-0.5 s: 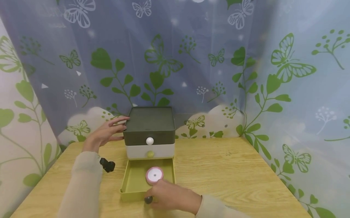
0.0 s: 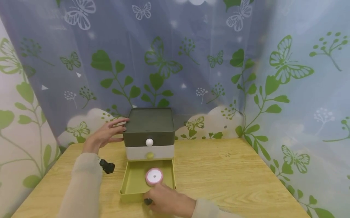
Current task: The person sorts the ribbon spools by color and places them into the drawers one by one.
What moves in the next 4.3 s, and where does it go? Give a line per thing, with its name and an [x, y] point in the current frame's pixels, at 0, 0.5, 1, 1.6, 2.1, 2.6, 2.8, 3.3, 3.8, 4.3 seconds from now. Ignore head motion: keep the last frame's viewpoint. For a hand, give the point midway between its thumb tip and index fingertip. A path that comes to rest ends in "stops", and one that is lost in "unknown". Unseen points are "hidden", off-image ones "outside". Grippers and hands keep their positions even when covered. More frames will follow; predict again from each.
yellow-green drawer with dark knob: [148, 182] [148, 181] [149, 177] [149, 174] [149, 172] [149, 170] [150, 170] [150, 168] [149, 166] [149, 165]
pink ribbon spool: [154, 177] [154, 177] [155, 170] [155, 165] [154, 163] [154, 162] hidden hidden hidden hidden
right hand: [152, 201] [150, 196] [151, 188] [151, 181] [150, 175] [151, 174] [150, 173] [151, 170] [151, 167] [150, 166]

